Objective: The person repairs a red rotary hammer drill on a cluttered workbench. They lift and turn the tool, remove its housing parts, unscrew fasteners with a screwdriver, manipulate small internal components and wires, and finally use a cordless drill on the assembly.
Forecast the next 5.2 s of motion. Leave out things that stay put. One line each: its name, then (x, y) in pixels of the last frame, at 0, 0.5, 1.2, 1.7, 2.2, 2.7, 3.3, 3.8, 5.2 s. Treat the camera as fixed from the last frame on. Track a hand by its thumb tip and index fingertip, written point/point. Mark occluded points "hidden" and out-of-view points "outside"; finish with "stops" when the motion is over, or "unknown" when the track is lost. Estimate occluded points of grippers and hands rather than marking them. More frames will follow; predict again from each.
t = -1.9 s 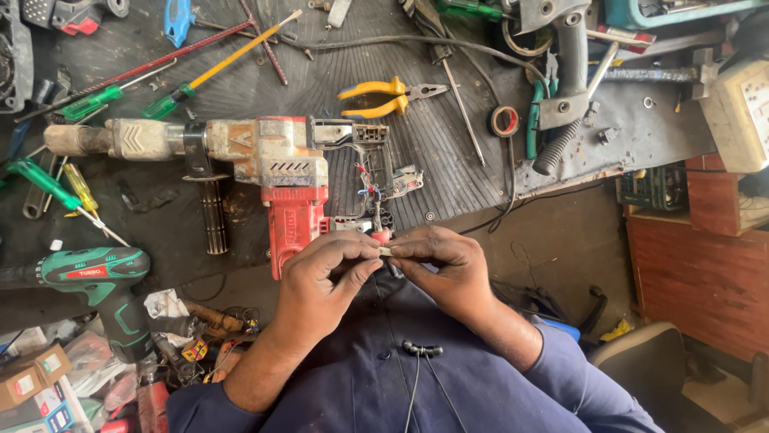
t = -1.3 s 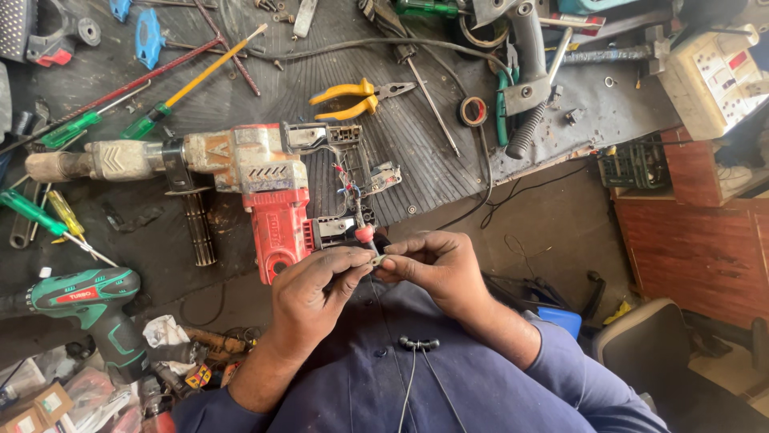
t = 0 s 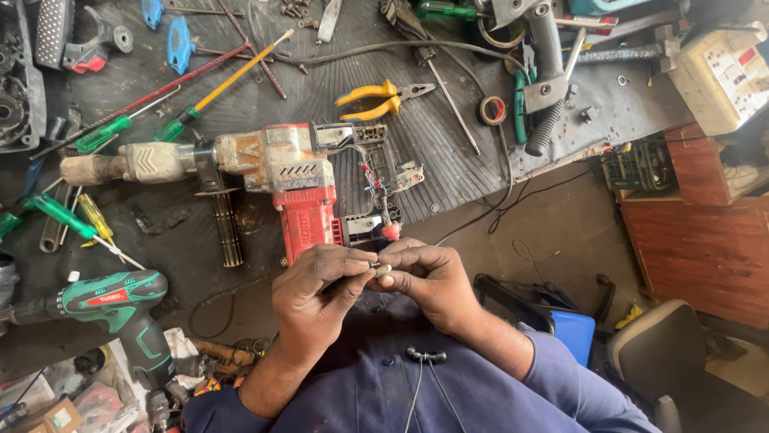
small metal cord clamp: (383, 271) (395, 254) (402, 248) (413, 254) (437, 229) (448, 203) (462, 178) (456, 180) (456, 192)
left hand: (373, 272)/(365, 263) (389, 252)/(382, 244) (403, 250)/(387, 242) (409, 261)/(395, 233) (439, 223)/(448, 209) (307, 64)/(296, 46) (309, 79)/(294, 69) unknown
right hand: (386, 279)/(377, 264) (400, 261)/(397, 248) (405, 261)/(403, 252) (413, 264)/(410, 255) (441, 233)/(436, 221) (456, 207)/(452, 198) (470, 184)/(472, 175) (464, 184)/(458, 173) (460, 215)/(463, 192)

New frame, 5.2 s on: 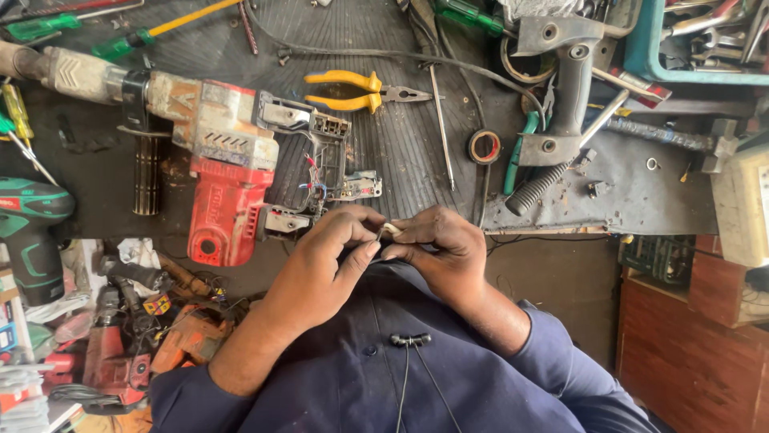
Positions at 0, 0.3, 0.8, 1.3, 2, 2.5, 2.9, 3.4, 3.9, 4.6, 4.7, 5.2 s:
small metal cord clamp: (390, 229) (385, 238) (379, 245) (365, 259) (369, 266) (367, 263) (360, 265) (339, 265) (319, 233) (321, 217) (318, 216) (314, 216)
small dark screw: (380, 237) (378, 246) (374, 251) (360, 265) hidden hidden hidden hidden hidden hidden hidden hidden
left hand: (376, 245)/(368, 242) (374, 253)/(368, 251) (371, 260)/(366, 257) (361, 273)/(352, 261) (361, 277)/(354, 262) (357, 282)/(356, 264) (354, 282)/(349, 271) (331, 275)/(325, 262) (299, 242)/(301, 224) (310, 219)/(306, 200) (309, 221)/(303, 199) (89, 243)/outside
right hand: (386, 254)/(397, 232) (382, 260)/(392, 240) (378, 265)/(386, 246) (372, 275)/(374, 258) (374, 279)/(375, 260) (370, 276)/(376, 259) (370, 279)/(370, 265) (347, 280)/(353, 263) (329, 253)/(328, 234) (328, 238)/(329, 216) (329, 236)/(329, 216) (323, 226)/(323, 212)

